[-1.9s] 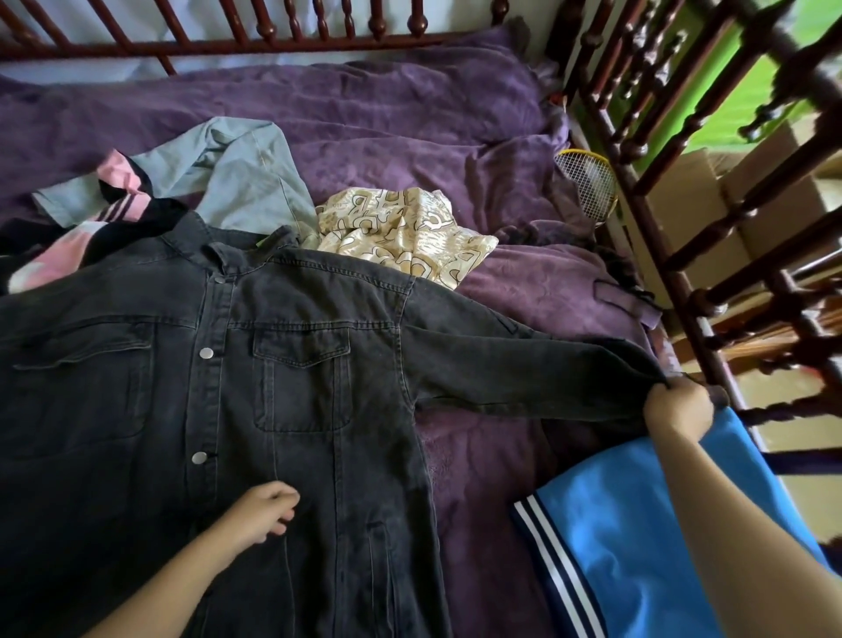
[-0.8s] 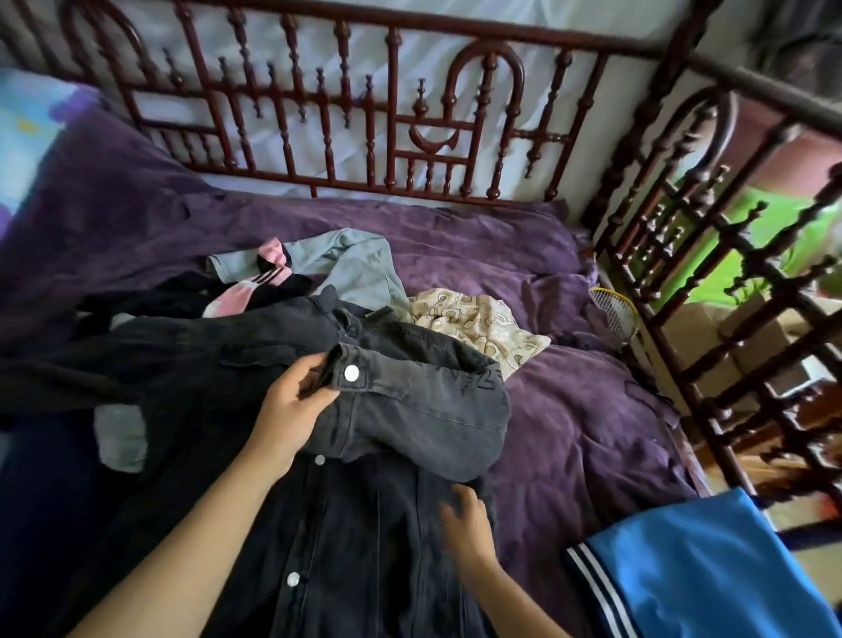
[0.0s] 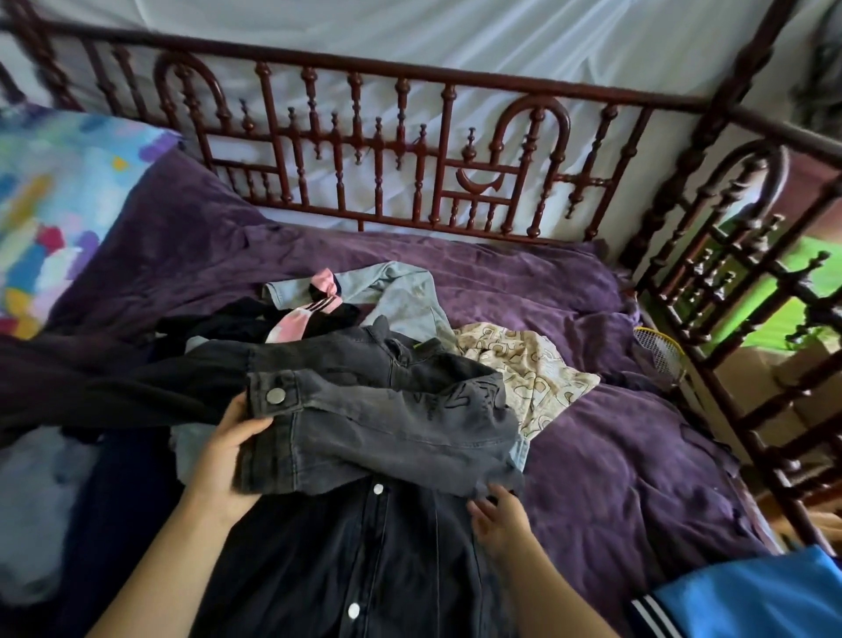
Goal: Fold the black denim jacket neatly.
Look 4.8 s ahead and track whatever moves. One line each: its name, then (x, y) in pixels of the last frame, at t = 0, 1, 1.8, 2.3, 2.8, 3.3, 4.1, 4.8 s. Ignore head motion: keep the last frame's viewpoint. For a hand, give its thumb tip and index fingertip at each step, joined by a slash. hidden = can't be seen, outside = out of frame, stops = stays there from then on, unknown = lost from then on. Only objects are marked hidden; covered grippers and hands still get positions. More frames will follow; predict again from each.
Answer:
black denim jacket: (375, 480) (358, 502) (315, 474) (311, 471) (346, 488) (367, 508) (379, 489) (379, 501)
left hand: (287, 403)/(280, 387) (214, 534)/(214, 536) (162, 372)/(133, 392) (132, 391)/(136, 401) (319, 480)/(326, 464) (278, 518)/(296, 487) (310, 440)/(310, 414) (301, 465)/(292, 427)
right hand: (486, 489)/(488, 487) (397, 529)/(401, 494) (349, 486)/(357, 461) (347, 492)/(356, 469) (430, 503)/(430, 502) (479, 570)/(479, 583) (474, 502)/(492, 499) (496, 624)/(525, 603)

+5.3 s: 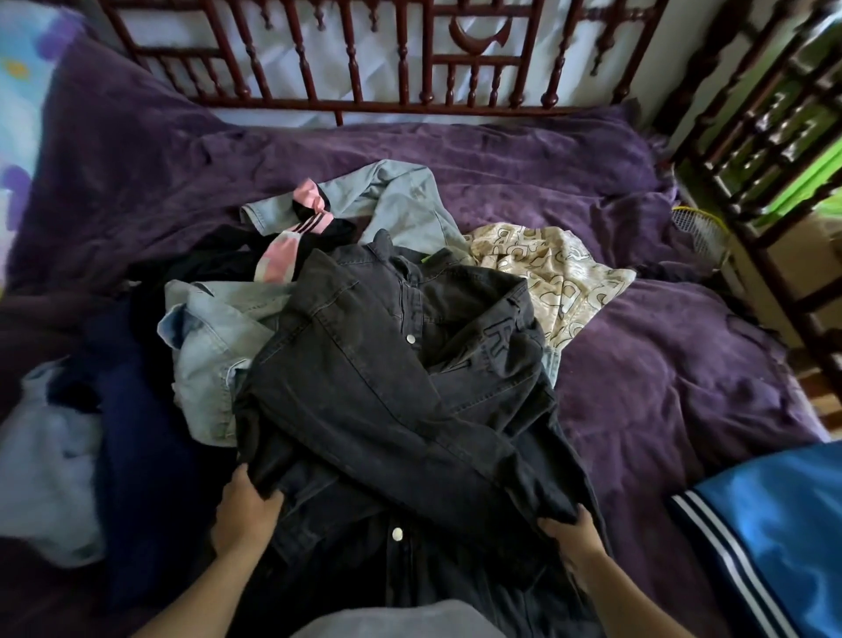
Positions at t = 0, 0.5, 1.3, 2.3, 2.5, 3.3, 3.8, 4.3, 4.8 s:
black denim jacket: (401, 441) (401, 472) (400, 421) (399, 364) (402, 360) (417, 423) (415, 423) (412, 494) (420, 534)
left hand: (281, 491)/(244, 466) (257, 505)/(250, 487) (335, 388)/(327, 393) (286, 261)/(281, 251) (278, 271)/(286, 255) (345, 406)/(332, 403) (312, 332)/(324, 314) (261, 528)/(267, 501) (252, 579)/(274, 509)
right hand: (535, 532)/(568, 509) (607, 544)/(604, 551) (509, 400)/(508, 401) (550, 299)/(546, 291) (565, 305)/(563, 307) (516, 427)/(504, 406) (540, 357)/(530, 342) (593, 523)/(594, 495) (601, 552)/(577, 499)

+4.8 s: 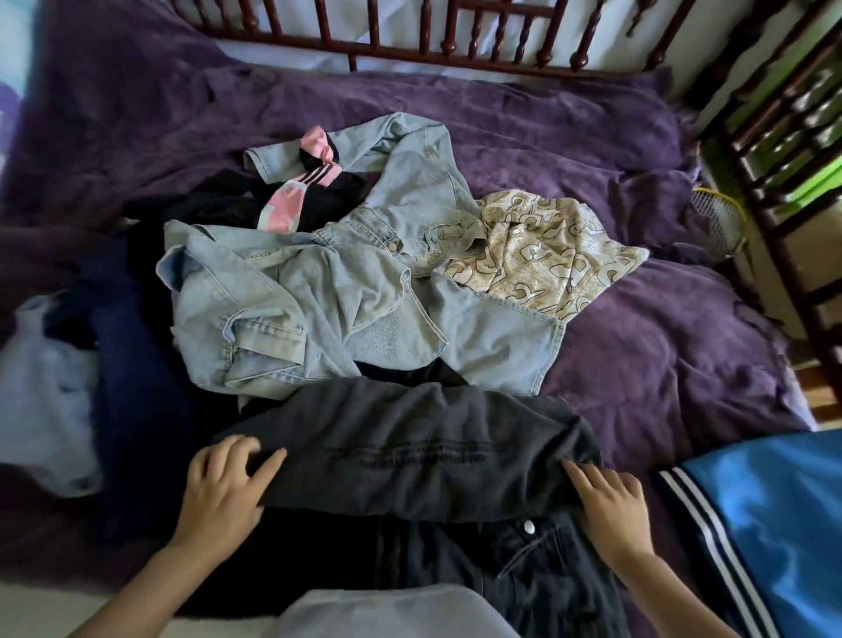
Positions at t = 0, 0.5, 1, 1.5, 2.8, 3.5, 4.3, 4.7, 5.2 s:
black denim jacket: (414, 487) (404, 522) (403, 521) (389, 513) (407, 524) (296, 530) (257, 497) (266, 494) (260, 491)
left hand: (248, 517)/(272, 453) (310, 577)/(298, 519) (261, 458)/(242, 447) (229, 398)/(230, 390) (428, 620)/(430, 540) (249, 469)/(252, 411) (283, 570)/(270, 495) (267, 629)/(290, 571) (258, 620)/(245, 603)
right hand: (588, 516)/(570, 466) (550, 600)/(562, 583) (521, 563)/(536, 517) (527, 560)/(541, 521) (522, 592)/(511, 523) (237, 577)/(269, 489) (368, 585)/(381, 535) outside/(380, 633) outside/(337, 580)

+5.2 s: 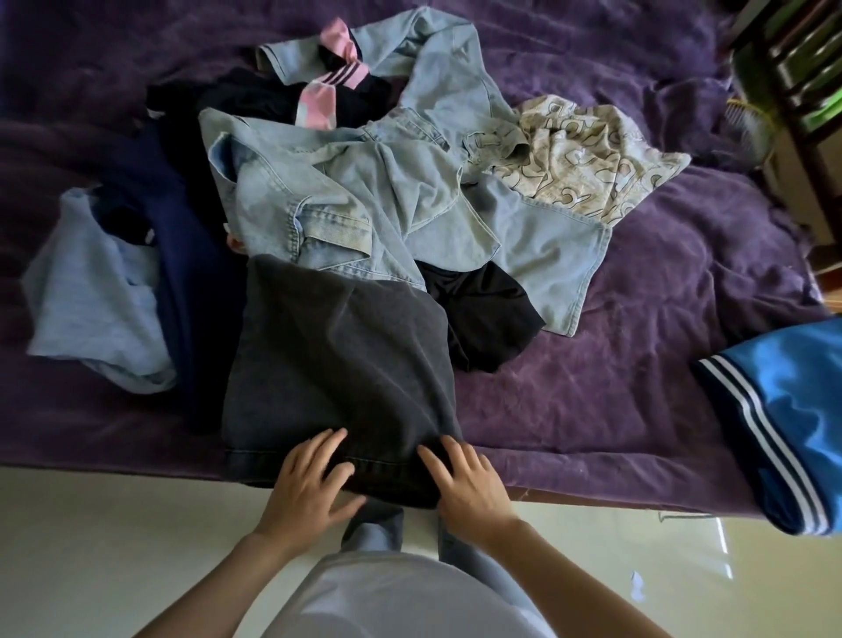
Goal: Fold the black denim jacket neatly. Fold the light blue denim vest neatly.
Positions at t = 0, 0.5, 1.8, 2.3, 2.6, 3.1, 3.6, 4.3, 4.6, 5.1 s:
black denim jacket: (342, 375) (354, 370) (380, 346) (399, 318) (477, 289) outside (749, 414) (763, 355) stops
left hand: (365, 477)/(345, 468) (230, 497)/(255, 441) (309, 488)/(317, 429) (347, 402)/(359, 357) (493, 267)/(530, 229) outside (759, 339)/(777, 290) (617, 296)/(609, 237) (473, 288)/(440, 235) (300, 261)/(261, 211)
right hand: (442, 524)/(425, 449) (395, 507)/(405, 495) (437, 486)/(401, 411) (479, 392)/(453, 321) (635, 341)/(638, 260) outside outside (739, 331)/(741, 307) (657, 294)/(655, 260) (479, 278)/(481, 228)

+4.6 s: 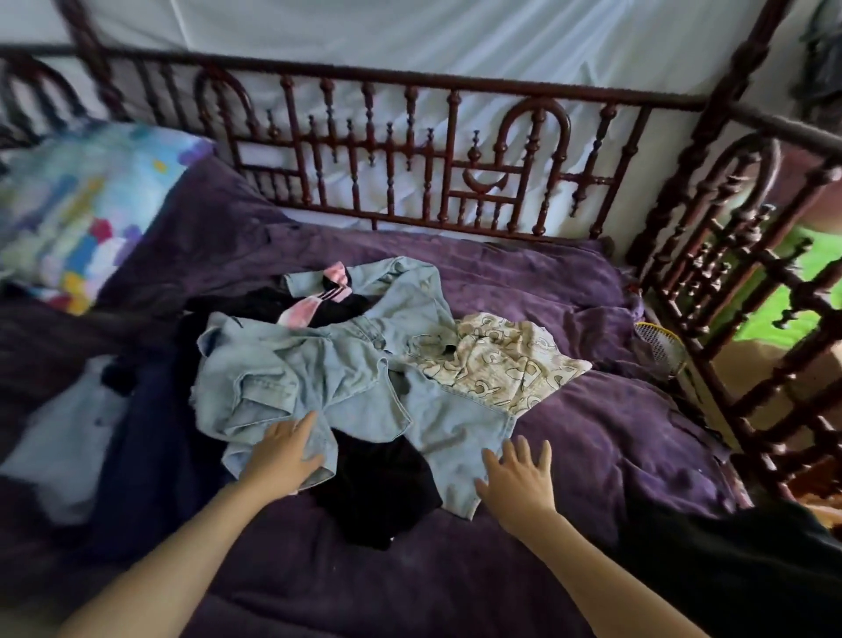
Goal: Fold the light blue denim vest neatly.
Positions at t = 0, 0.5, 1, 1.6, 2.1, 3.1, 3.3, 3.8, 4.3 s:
light blue denim vest: (296, 388) (296, 388) (296, 388) (286, 394) (265, 398) (320, 209) (444, 203) (504, 290) (364, 355)
left hand: (324, 448)/(311, 405) (207, 416)/(197, 378) (230, 384)/(226, 347) (220, 419)/(223, 414) (212, 433)/(203, 420) (214, 38)/outside (325, 136)/(324, 64) (324, 104)/(317, 89) (302, 194)/(324, 207)
right hand: (476, 468)/(484, 439) (335, 441)/(349, 402) (304, 417)/(318, 388) (252, 422)/(276, 383) (256, 423)/(254, 413) outside outside outside (357, 196)/(360, 201)

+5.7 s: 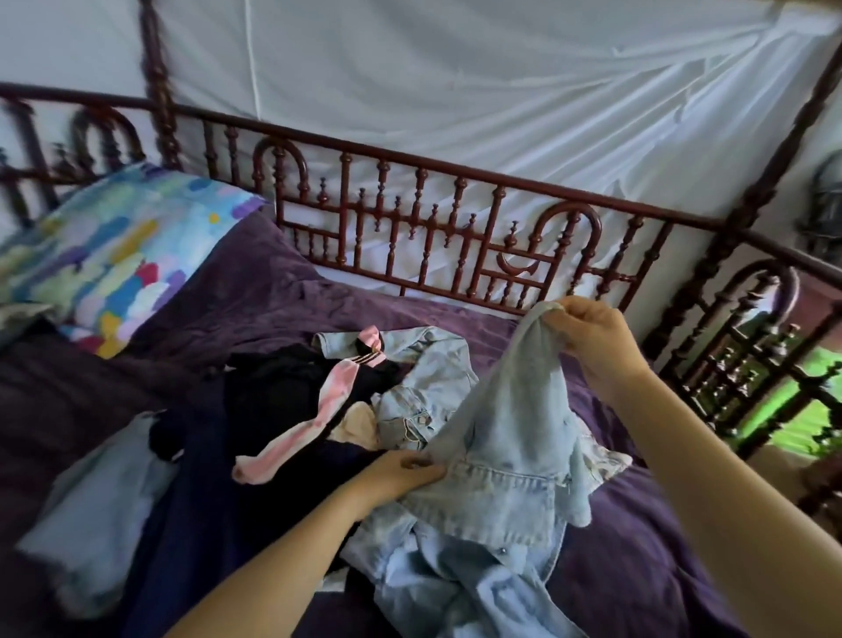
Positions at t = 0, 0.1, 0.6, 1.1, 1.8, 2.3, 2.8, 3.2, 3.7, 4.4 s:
light blue denim vest: (480, 500) (485, 507) (477, 525) (471, 508) (615, 409) (537, 426) (502, 354) (419, 451) (364, 527) (361, 547)
left hand: (459, 471)/(442, 473) (450, 476)/(441, 487) (430, 441)/(432, 430) (447, 380)/(437, 365) (517, 466)/(511, 461) (376, 282)/(397, 291) outside (426, 276)/(386, 252) outside/(208, 625) outside/(180, 602)
right hand: (538, 312)/(538, 320) (564, 335)/(561, 346) (578, 386)/(572, 388) (481, 399)/(500, 411) (746, 123)/(727, 158) (759, 202)/(732, 240) (838, 83)/(780, 148) (557, 305)/(564, 314) outside outside

